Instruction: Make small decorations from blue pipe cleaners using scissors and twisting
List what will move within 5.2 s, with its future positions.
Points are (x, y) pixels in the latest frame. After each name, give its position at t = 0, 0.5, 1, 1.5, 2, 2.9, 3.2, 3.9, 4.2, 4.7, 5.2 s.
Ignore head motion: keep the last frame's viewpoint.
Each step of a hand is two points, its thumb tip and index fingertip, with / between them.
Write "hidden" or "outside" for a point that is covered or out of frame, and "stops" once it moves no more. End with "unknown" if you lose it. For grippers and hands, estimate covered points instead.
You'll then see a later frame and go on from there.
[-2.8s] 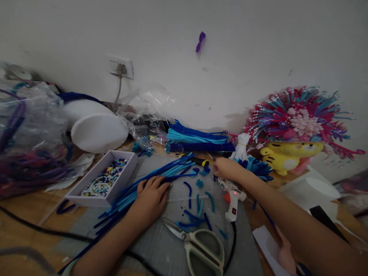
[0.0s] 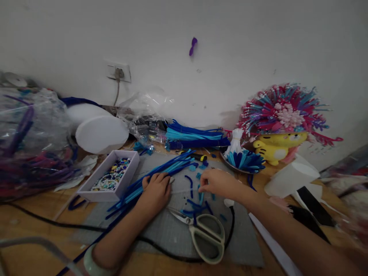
blue pipe cleaner: hidden hidden hidden (213, 188) (180, 214) (205, 263) (206, 269) (196, 251) (192, 213) (194, 188) (185, 194)
left hand: (168, 183)/(172, 179) (173, 183)/(175, 182) (181, 182)/(184, 175) (195, 190)/(197, 186) (167, 176)/(171, 178) (212, 206)/(209, 221) (217, 211)/(212, 227) (212, 208)/(209, 220) (188, 185)/(194, 181) (187, 180)/(188, 186) (172, 173)/(182, 170)
right hand: (201, 190)/(202, 189) (209, 203)/(205, 205) (219, 200)/(215, 196) (237, 201)/(228, 202) (204, 242)/(209, 255) (216, 208)/(211, 209) (220, 208)/(215, 215) (224, 203)/(224, 207) (230, 196)/(233, 196) (222, 197)/(228, 197) (199, 222)/(198, 218)

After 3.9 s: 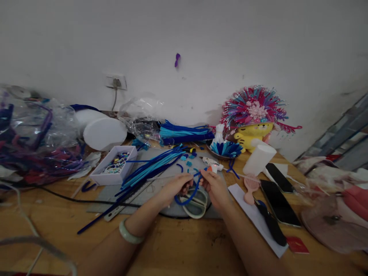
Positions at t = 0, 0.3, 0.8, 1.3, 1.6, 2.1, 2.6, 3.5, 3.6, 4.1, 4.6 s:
blue pipe cleaner: (182, 203) (179, 180) (181, 165) (174, 168) (173, 168) (176, 166) (177, 166) (189, 184) (195, 180) (215, 167) (199, 172)
translucent white glue stick: hidden hidden hidden hidden hidden hidden hidden hidden hidden (172, 172) (191, 153)
left hand: (194, 176)/(192, 184) (175, 160)/(179, 157) (175, 159)/(176, 162) (164, 154)/(170, 151) (163, 154)/(168, 151) (163, 155)/(167, 154) (164, 155)/(166, 155) (177, 164)/(179, 165) (183, 166)/(183, 168) (170, 176)/(169, 177) (188, 170)/(190, 168)
right hand: (201, 170)/(202, 175) (208, 168)/(210, 169) (203, 170)/(207, 170) (184, 185)/(184, 185) (183, 186)/(183, 187) (190, 181)/(190, 181) (193, 178)/(193, 179) (189, 186)/(185, 178) (196, 181)/(191, 178) (223, 168)/(217, 167) (201, 178)/(195, 174)

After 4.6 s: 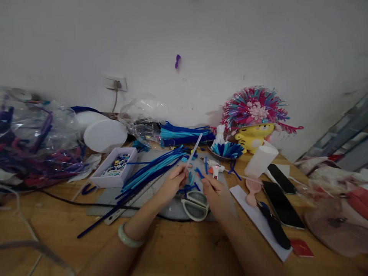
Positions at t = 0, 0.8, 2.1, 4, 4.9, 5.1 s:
blue pipe cleaner: (201, 174) (194, 193) (189, 202) (192, 207) (192, 202) (189, 199)
translucent white glue stick: (193, 154) (209, 167) (212, 175) (206, 177) (214, 174) (215, 174)
left hand: (189, 172)/(192, 170) (196, 178)/(191, 189) (192, 181)/(187, 186) unknown
right hand: (203, 179)/(197, 176) (196, 178)/(201, 183) (196, 183)/(194, 183) (195, 183)/(196, 187) (196, 185)/(194, 189) (198, 183)/(194, 183)

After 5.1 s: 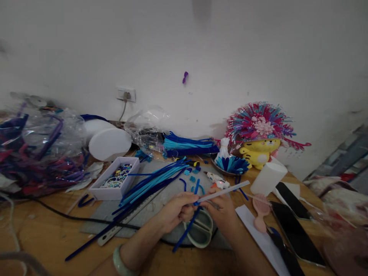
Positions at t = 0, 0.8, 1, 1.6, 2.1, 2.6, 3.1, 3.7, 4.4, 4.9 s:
blue pipe cleaner: (191, 222) (195, 189) (190, 187) (192, 197) (194, 200) (199, 194) (214, 217) (200, 204) (203, 208) (199, 204)
translucent white glue stick: (220, 193) (219, 196) (215, 195) (210, 202) (208, 205) (213, 201) (211, 187) (208, 185) (223, 204) (217, 192)
left hand: (199, 196)/(192, 206) (202, 200)/(194, 205) (198, 202)/(194, 207) (192, 211)/(195, 212) (192, 217)/(193, 216) unknown
right hand: (201, 202)/(197, 202) (201, 199)/(200, 193) (203, 195)/(198, 201) (199, 199)/(199, 209) (197, 202)/(198, 209) (200, 203)/(199, 204) (200, 198)/(202, 198) (200, 199)/(196, 197) (207, 195)/(200, 193) (206, 197)/(203, 198)

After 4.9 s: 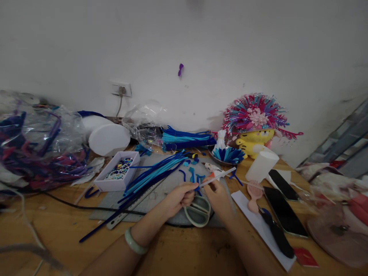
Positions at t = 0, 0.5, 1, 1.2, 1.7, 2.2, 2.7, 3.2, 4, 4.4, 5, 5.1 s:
blue pipe cleaner: (198, 189) (195, 176) (202, 206) (203, 202) (197, 187) (202, 178) (204, 198) (196, 187) stops
translucent white glue stick: (214, 179) (210, 186) (214, 181) (213, 179) (215, 178) (214, 181) (210, 181) (215, 182) stops
left hand: (199, 185)/(189, 192) (197, 194)/(195, 200) (197, 182)/(194, 187) (197, 183)/(187, 188) (197, 185)/(187, 192) (199, 188)/(198, 191) (198, 186)/(196, 192) (197, 185)/(192, 190) (198, 183)/(190, 189) (197, 184)/(191, 191) (198, 184)/(187, 189) (197, 184)/(187, 189)
right hand: (204, 184)/(201, 185) (200, 184)/(200, 196) (196, 191)/(196, 195) (197, 191)/(197, 194) (202, 186)/(196, 180) (207, 179)/(202, 176) (199, 192)/(200, 176) (198, 191)/(195, 185) (198, 191)/(198, 185) (198, 190)/(196, 181) (198, 191)/(197, 184) (199, 191)/(198, 184)

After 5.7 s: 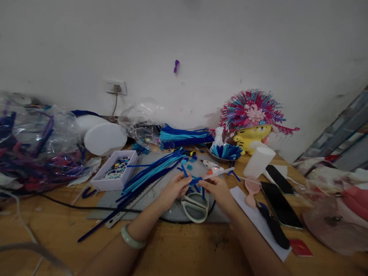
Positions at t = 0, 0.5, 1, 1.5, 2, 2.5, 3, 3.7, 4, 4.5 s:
blue pipe cleaner: (195, 181) (195, 181) (195, 181) (195, 183) (195, 180) (227, 169) (195, 178) (194, 178) (198, 185) (195, 181)
translucent white glue stick: (210, 176) (209, 176) (209, 175) (210, 176) (207, 174) (175, 179) hidden hidden hidden hidden
left hand: (194, 177)/(190, 181) (192, 178)/(188, 180) (193, 180)/(193, 179) (194, 182)/(197, 181) (194, 189)/(192, 176) (176, 178)/(170, 181) (193, 173)/(193, 172) (193, 180)/(193, 176) (197, 187)/(200, 185) (194, 183)/(195, 180)
right hand: (199, 182)/(197, 183) (198, 182)/(198, 184) (199, 182)/(198, 184) (199, 183)/(199, 184) (205, 178)/(205, 180) (229, 165)/(229, 163) (202, 182)/(195, 177) (205, 173)/(200, 182) (207, 174)/(208, 172) (204, 181)/(199, 182)

